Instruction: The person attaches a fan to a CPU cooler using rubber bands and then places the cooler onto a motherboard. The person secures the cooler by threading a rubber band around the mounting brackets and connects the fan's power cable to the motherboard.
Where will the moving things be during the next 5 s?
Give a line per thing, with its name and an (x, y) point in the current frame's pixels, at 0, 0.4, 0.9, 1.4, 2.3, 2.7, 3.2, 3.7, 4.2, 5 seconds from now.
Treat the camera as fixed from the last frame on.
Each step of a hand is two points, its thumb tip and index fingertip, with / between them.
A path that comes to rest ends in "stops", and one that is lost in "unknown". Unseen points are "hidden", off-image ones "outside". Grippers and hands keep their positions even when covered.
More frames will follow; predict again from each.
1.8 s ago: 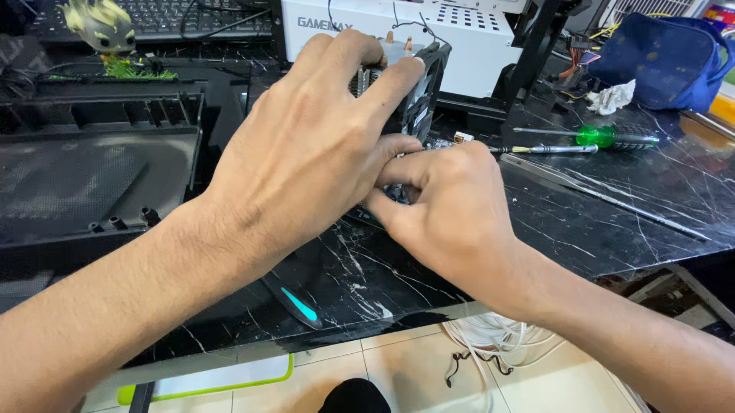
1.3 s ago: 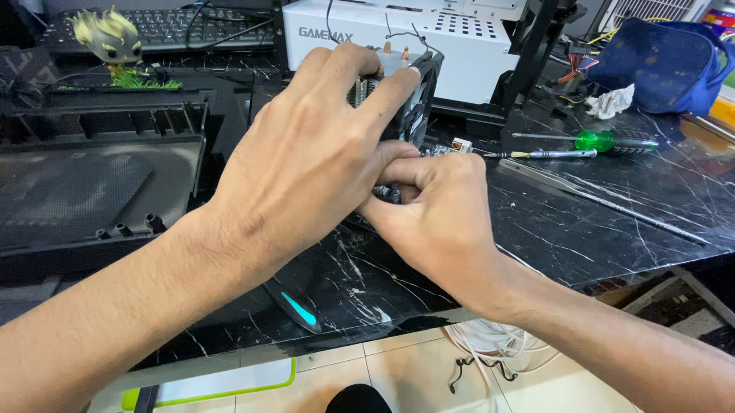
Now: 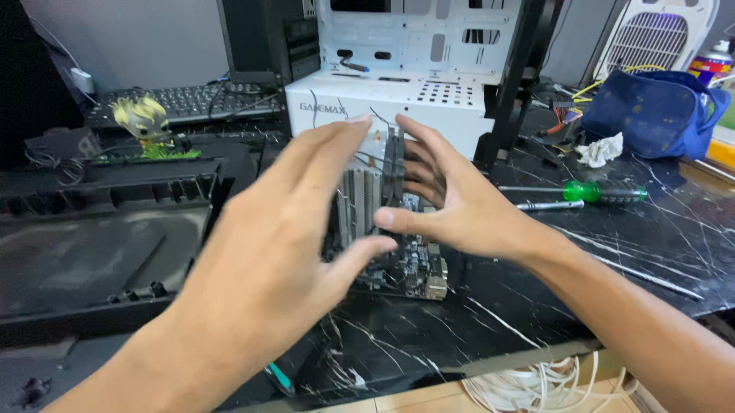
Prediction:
motherboard with tower CPU cooler and fans: (373, 212) (373, 212) (367, 208) (379, 198) (414, 263) (410, 263) (410, 258) (412, 261) (408, 268) (407, 257)
thin black wire tie: (368, 120) (368, 120) (368, 120) (368, 120) (368, 120) (368, 120) (368, 120) (368, 120) (469, 125) (466, 135)
left hand: (386, 243)/(364, 125) (319, 222)/(302, 105) (342, 226)/(321, 118) (410, 219)/(272, 115) (391, 266)/(386, 206) (377, 268)/(379, 210) (362, 261)/(391, 197) (362, 266)/(395, 190) (367, 270)/(387, 197) (379, 261)/(399, 187)
right hand: (382, 217)/(396, 118) (388, 223)/(398, 117) (400, 210)/(385, 128) (422, 172)/(387, 116) (436, 270)/(443, 213) (455, 244)/(430, 200) (466, 235)/(436, 175) (468, 235)/(443, 163) (471, 189)/(477, 159) (478, 196)/(482, 194)

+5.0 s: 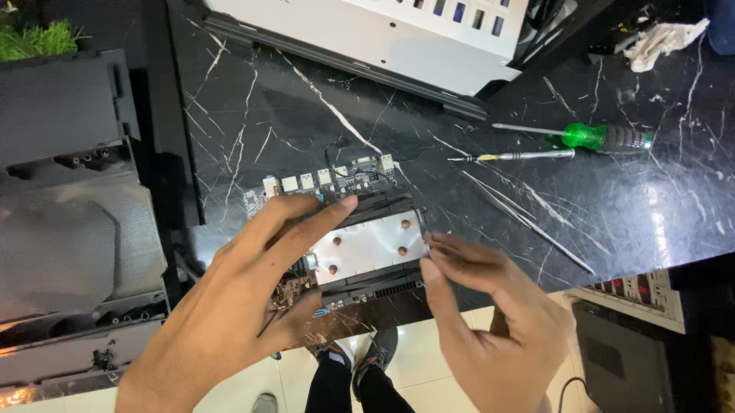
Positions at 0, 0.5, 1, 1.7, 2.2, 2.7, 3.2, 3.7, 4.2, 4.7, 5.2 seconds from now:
motherboard with tower CPU cooler and fans: (358, 244) (363, 246) (360, 244) (363, 246) (370, 251) (363, 256) (373, 257) (371, 257) (372, 256) (373, 256) (380, 257)
left hand: (325, 291)/(351, 199) (322, 289)/(349, 199) (316, 292)/(354, 202) (315, 292)/(349, 204) (358, 372)/(357, 207) (380, 313)/(343, 229) (385, 312)/(374, 198) (386, 312)/(375, 200) (385, 311)/(373, 202) (387, 312)/(376, 199) (385, 313)/(379, 198)
right hand: (429, 258)/(433, 259) (437, 254)/(450, 271) (426, 244)/(434, 234) (444, 225)/(441, 225) (444, 224)/(449, 222) (441, 228)/(444, 227) (441, 234)/(441, 229) (439, 230)/(443, 223) (443, 226)/(442, 221) stops

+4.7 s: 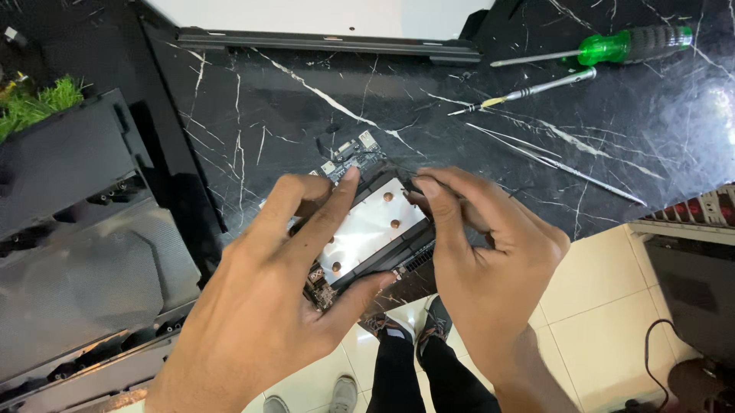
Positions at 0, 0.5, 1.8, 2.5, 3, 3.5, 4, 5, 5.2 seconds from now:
thin black wire tie: (412, 188) (415, 189) (413, 185) (410, 187) (413, 184) (416, 189) (422, 205) (434, 211) (440, 214)
left hand: (388, 283)/(354, 171) (387, 284)/(356, 169) (390, 286)/(354, 176) (375, 294)/(349, 173) (371, 294)/(376, 180) (368, 291)/(379, 188) (368, 292)/(385, 189) (366, 293)/(394, 189) (370, 293)/(396, 187)
right hand: (432, 178)/(429, 174) (431, 179)/(430, 174) (429, 180)/(427, 170) (428, 182)/(431, 171) (430, 181)/(429, 171) (428, 192)/(435, 180) (436, 218)/(435, 220) (449, 220)/(452, 222) (447, 221)/(455, 226)

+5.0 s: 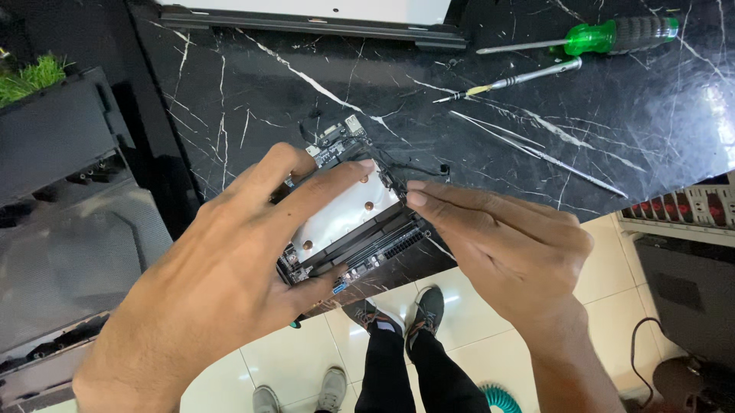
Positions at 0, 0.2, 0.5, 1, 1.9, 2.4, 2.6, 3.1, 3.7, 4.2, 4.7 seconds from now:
thin black wire tie: (404, 196) (409, 199) (413, 198) (412, 200) (415, 202) (405, 198) (403, 200) (409, 209) (416, 223) (422, 230) (417, 225)
right hand: (420, 206)/(420, 206) (417, 207)/(422, 210) (421, 206)/(428, 206) (419, 213)/(426, 212) (418, 198)/(438, 168) (417, 196)/(423, 190) (407, 210)/(416, 197) (433, 211)/(421, 209) (426, 257)/(424, 244) (426, 244)/(429, 241) (414, 229)/(428, 241)

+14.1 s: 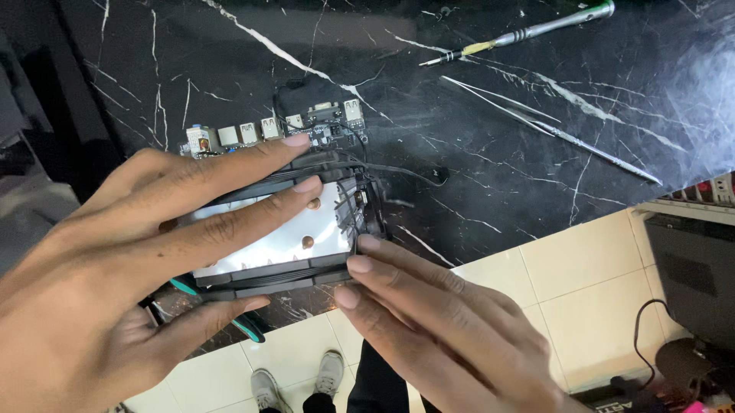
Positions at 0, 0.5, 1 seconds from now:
thin black wire tie: (354, 252) (354, 263) (355, 278)
right hand: (344, 343)/(340, 284) (336, 313)/(339, 307) (337, 342)/(363, 302)

